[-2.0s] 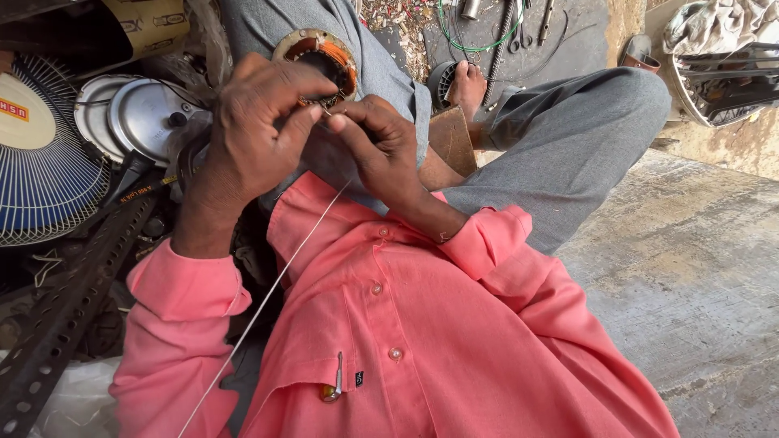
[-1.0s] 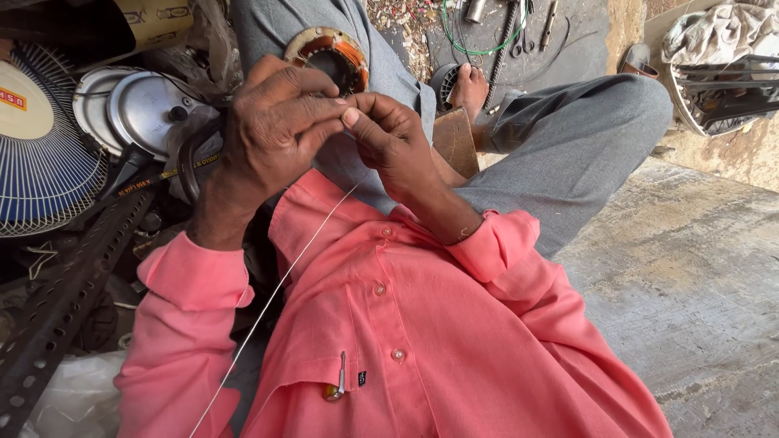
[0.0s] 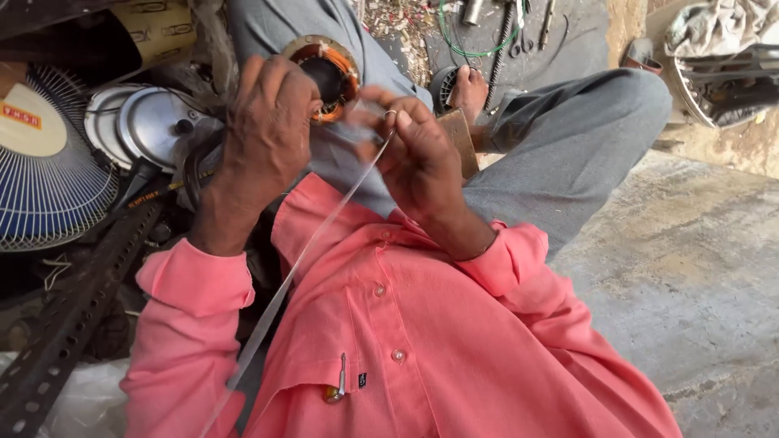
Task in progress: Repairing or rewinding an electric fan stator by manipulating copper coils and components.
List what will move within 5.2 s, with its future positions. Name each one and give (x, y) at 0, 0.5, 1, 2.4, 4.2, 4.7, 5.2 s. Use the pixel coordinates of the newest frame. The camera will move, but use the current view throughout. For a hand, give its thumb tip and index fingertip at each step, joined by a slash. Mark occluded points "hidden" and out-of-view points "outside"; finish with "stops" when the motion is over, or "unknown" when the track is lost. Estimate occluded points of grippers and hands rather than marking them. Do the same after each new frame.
fan stator with copper coils: (323, 77) (319, 87) (331, 76) (290, 74) (280, 85) (295, 71) (297, 76)
white binding thread: (298, 265) (304, 310) (293, 296) (275, 306) (279, 256) stops
left hand: (313, 98)/(308, 96) (316, 105)/(309, 101) (336, 131)/(323, 124) (313, 102)/(309, 107) (313, 139)/(317, 121) (312, 126)/(315, 114) (304, 121)/(313, 112)
right hand: (404, 113)/(390, 115) (340, 151)/(337, 136) (337, 141)/(338, 121) (341, 110)/(337, 107) (390, 48)/(387, 22) unknown

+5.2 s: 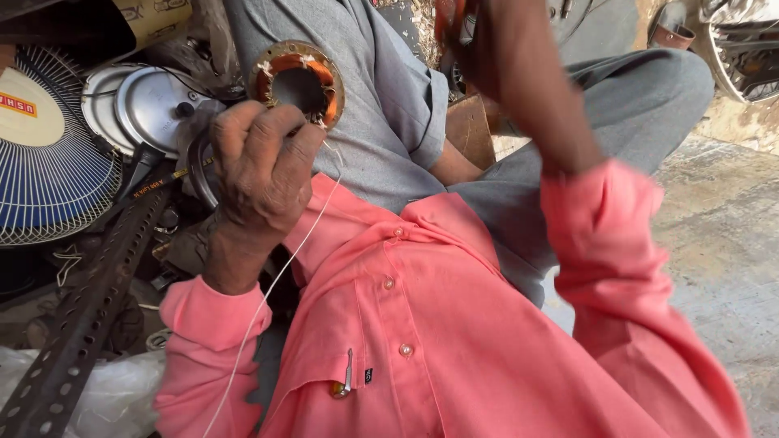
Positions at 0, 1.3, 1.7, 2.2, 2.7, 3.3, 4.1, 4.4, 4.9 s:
fan stator with copper coils: (297, 88) (299, 94) (301, 93) (301, 96) (299, 100) (299, 100) (322, 129) (318, 113) (318, 129)
white binding thread: (278, 279) (270, 328) (272, 323) (272, 329) (299, 311) (300, 329) stops
orange-handled scissors: (450, 24) (360, 185) (362, 183) (357, 182) outside hidden hidden hidden outside
left hand: (305, 132)/(315, 124) (336, 130)/(313, 138) (318, 125)/(315, 128) (332, 124)/(324, 140) (338, 217)/(342, 214) (334, 171)/(315, 142) (308, 175)/(304, 162) (307, 148)/(299, 144) (319, 166)/(309, 151)
right hand: (452, 29)/(462, 4) (346, 186)/(343, 131) (344, 189)/(342, 137) (347, 186)/(344, 128) (435, 16)/outside outside (355, 165)/(344, 143) (344, 153)/(345, 135) (339, 170)/(339, 148)

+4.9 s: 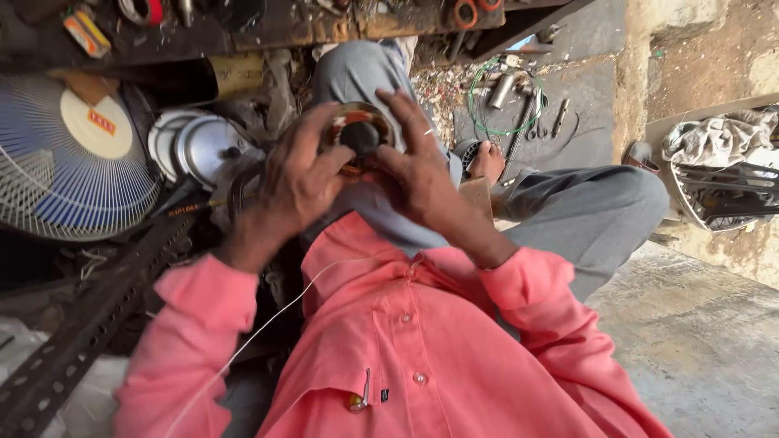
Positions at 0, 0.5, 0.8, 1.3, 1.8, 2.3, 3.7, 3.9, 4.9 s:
fan stator with copper coils: (359, 140) (359, 114) (361, 119) (363, 112) (355, 107) stops
white binding thread: (274, 316) (274, 316) (274, 316) (274, 316) (274, 316) (274, 316) (298, 336) (306, 330) (309, 310)
left hand: (350, 172)/(349, 154) (360, 156)/(359, 139) (364, 157)/(362, 140) (374, 147)/(357, 129) (365, 168)/(347, 159) (373, 195)/(367, 186) (410, 239)/(406, 228) (408, 228)/(401, 225) (389, 200)/(380, 200)
right hand: (367, 177)/(372, 158) (375, 149)/(374, 127) (380, 157)/(378, 134) (378, 147)/(381, 126) (397, 175)/(395, 154) (420, 147)/(416, 147) (442, 187)/(447, 168) (421, 225)/(423, 199) (422, 184)/(417, 183)

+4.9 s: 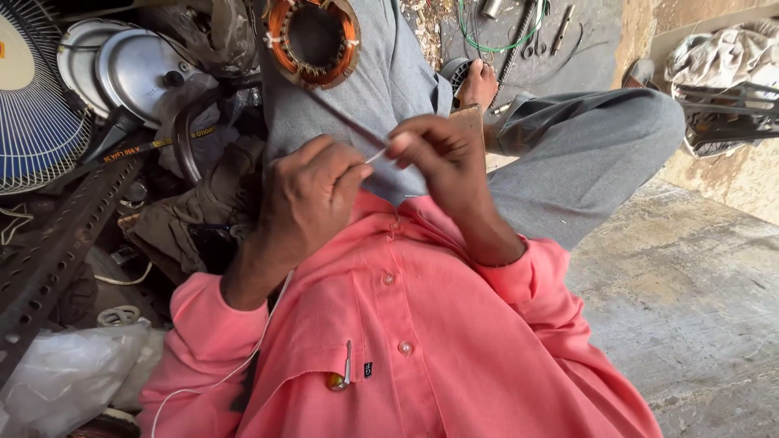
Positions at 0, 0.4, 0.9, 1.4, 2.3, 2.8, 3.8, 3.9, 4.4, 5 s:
fan stator with copper coils: (312, 38) (312, 38) (328, 38) (332, 36) (353, 56) (366, 55) (358, 46) (364, 42) (350, 45) (347, 50)
white binding thread: (270, 316) (242, 371) (223, 351) (243, 330) (314, 336) (324, 326) (294, 310) (305, 307) (277, 302) (283, 307)
left hand: (363, 162)/(352, 164) (369, 178)/(359, 190) (310, 109)/(283, 79) (329, 101)/(311, 100) (342, 102)/(284, 38) (352, 104)/(309, 35) (329, 121)/(322, 115) (335, 122)/(323, 111) (338, 102)/(332, 100) (348, 116)/(319, 108)
right hand: (402, 141)/(395, 139) (389, 154)/(375, 151) (380, 61)/(382, 40) (342, 101)/(342, 90) (360, 107)/(337, 93) (368, 90)/(362, 87) (378, 95)/(365, 85) (378, 95)/(365, 83) (364, 102)/(342, 77) (361, 104)/(353, 83)

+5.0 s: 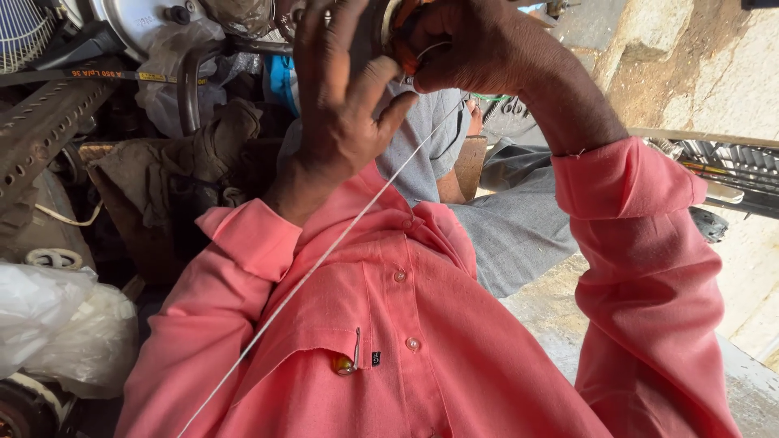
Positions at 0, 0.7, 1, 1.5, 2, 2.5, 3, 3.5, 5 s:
fan stator with copper coils: (404, 36) (398, 29) (416, 22) (404, 34) (415, 36) stops
white binding thread: (321, 260) (314, 284) (310, 297) (303, 296) (338, 284) (338, 282) (343, 285) (328, 286) (306, 278)
left hand: (408, 93)/(387, 75) (358, 49)/(353, 50) (390, 28)/(379, 26) (375, 39)/(376, 24) (394, 77)/(383, 65) (395, 74)/(391, 67) (397, 85)/(391, 56) (386, 88)/(380, 79) (394, 82)/(388, 74)
right hand: (421, 86)/(414, 65) (384, 81)/(386, 59) (387, 73)/(388, 41) (389, 80)/(393, 68) (411, 86)/(417, 67) (410, 93)/(402, 62) (412, 93)/(405, 65) (389, 56)/(411, 68) (392, 102)/(398, 81)

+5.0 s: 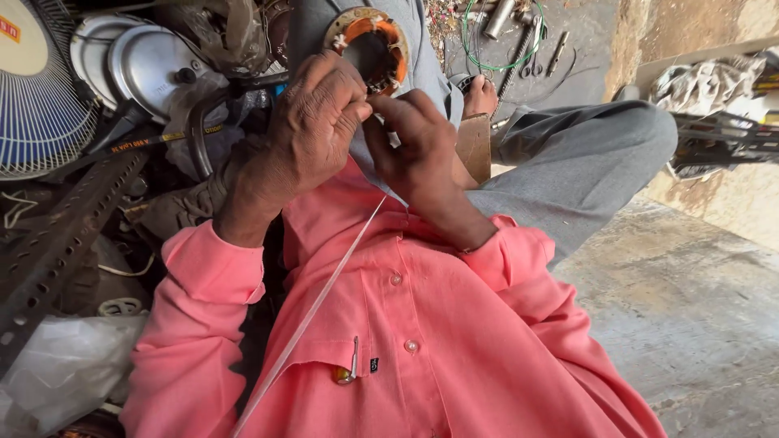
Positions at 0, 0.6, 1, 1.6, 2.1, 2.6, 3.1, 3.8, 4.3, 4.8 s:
white binding thread: (316, 304) (309, 300) (298, 306) (309, 309) (293, 309) (291, 306) (314, 314) (315, 306) (303, 302) (308, 302)
left hand: (365, 103)/(355, 97) (362, 98)/(370, 66) (362, 94)/(366, 50) (360, 95)/(359, 58) (355, 93)/(356, 72) (362, 105)/(355, 100) (329, 85)/(320, 64) (359, 99)/(353, 87) (372, 123)/(357, 120) (369, 105)/(373, 80)
right hand: (371, 120)/(370, 100) (376, 105)/(380, 95) (371, 109)/(378, 100) (374, 106)/(388, 95) (371, 112)/(374, 100) (376, 116)/(376, 111) (387, 134)/(383, 109) (382, 133)/(375, 114) (385, 124)/(376, 118) (379, 120)/(380, 106)

